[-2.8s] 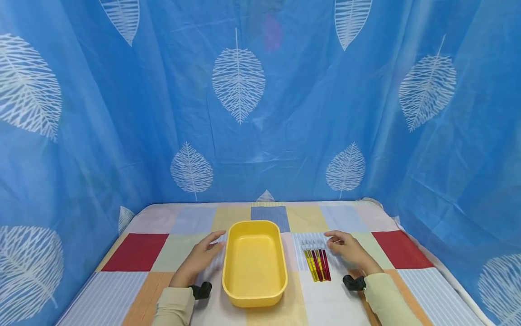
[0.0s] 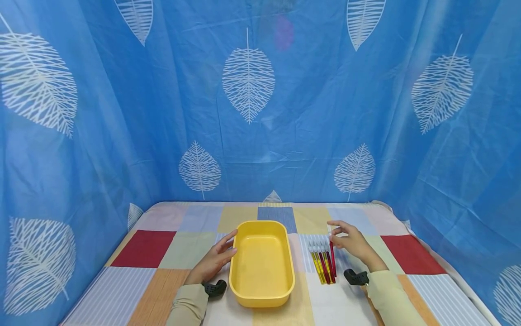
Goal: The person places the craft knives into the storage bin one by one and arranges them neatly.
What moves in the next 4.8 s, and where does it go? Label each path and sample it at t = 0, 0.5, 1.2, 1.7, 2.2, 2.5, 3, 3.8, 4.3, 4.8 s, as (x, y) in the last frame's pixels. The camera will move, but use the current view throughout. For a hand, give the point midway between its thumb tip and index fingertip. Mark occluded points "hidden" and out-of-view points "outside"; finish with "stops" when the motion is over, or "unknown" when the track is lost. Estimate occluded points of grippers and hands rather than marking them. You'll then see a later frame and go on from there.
red craft knife: (332, 253) (323, 248) (309, 247) (299, 246) (287, 245) (279, 247) (268, 248) (256, 253) (247, 254) (244, 259)
right hand: (330, 232) (321, 227) (308, 225) (297, 223) (283, 222) (276, 224) (267, 227) (254, 233) (247, 237) (245, 241)

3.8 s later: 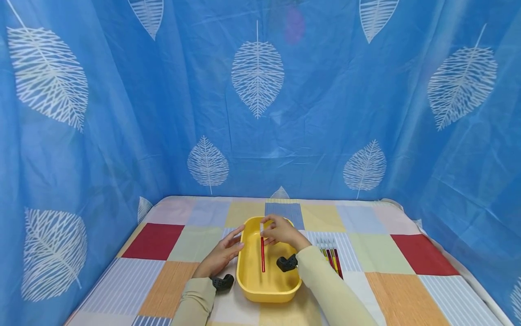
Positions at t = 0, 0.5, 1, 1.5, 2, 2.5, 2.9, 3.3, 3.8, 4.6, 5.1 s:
red craft knife: (263, 249) (254, 251) (251, 255) (248, 260) stops
right hand: (262, 229) (254, 233) (252, 237) (250, 241) (251, 238) (253, 233) (261, 228) (267, 228) (278, 228) (302, 224) (313, 224)

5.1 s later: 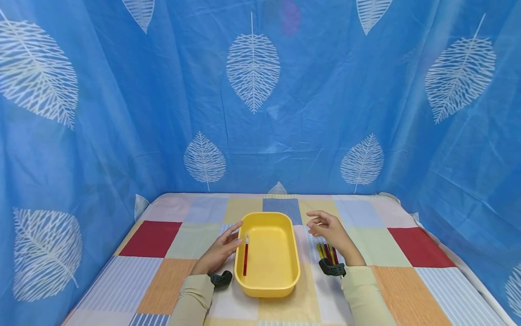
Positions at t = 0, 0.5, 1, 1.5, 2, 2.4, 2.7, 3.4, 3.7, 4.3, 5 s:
red craft knife: (335, 255) (335, 255) (335, 255) (335, 255) (336, 255) (335, 254) (336, 253) (336, 250) (335, 247) (327, 243) (318, 242)
right hand: (310, 220) (322, 223) (332, 229) (335, 235) (334, 235) (335, 236) (335, 236) (334, 230) (332, 226) (324, 223) (316, 220)

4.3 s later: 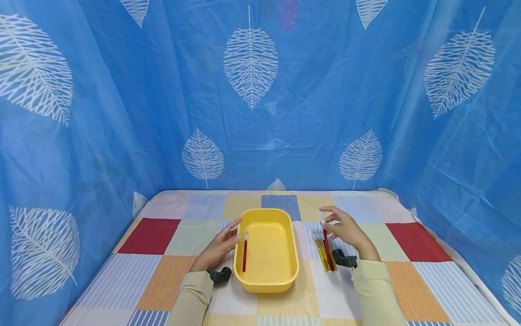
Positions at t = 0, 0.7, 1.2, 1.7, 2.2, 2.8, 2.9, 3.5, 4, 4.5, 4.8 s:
red craft knife: (326, 239) (316, 238) (310, 238) (304, 239) (297, 241) (288, 241) (287, 241) (276, 240) (269, 242) (261, 245) (258, 247)
right hand: (322, 219) (315, 217) (308, 215) (302, 215) (295, 217) (287, 218) (286, 218) (275, 218) (268, 220) (260, 224) (257, 226)

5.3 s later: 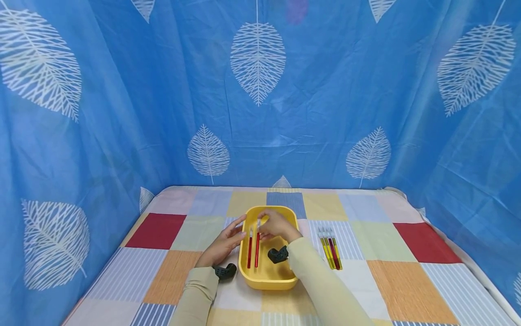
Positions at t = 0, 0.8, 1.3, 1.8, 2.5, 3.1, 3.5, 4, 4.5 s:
right hand: (258, 226) (255, 230) (253, 231) (254, 229) (251, 222) (261, 215) (270, 214) (287, 213) (302, 215)

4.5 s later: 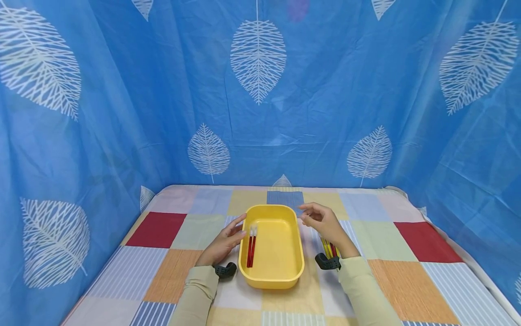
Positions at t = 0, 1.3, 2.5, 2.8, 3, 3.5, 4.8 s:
right hand: (303, 214) (328, 218) (335, 229) (336, 229) (336, 230) (337, 229) (332, 217)

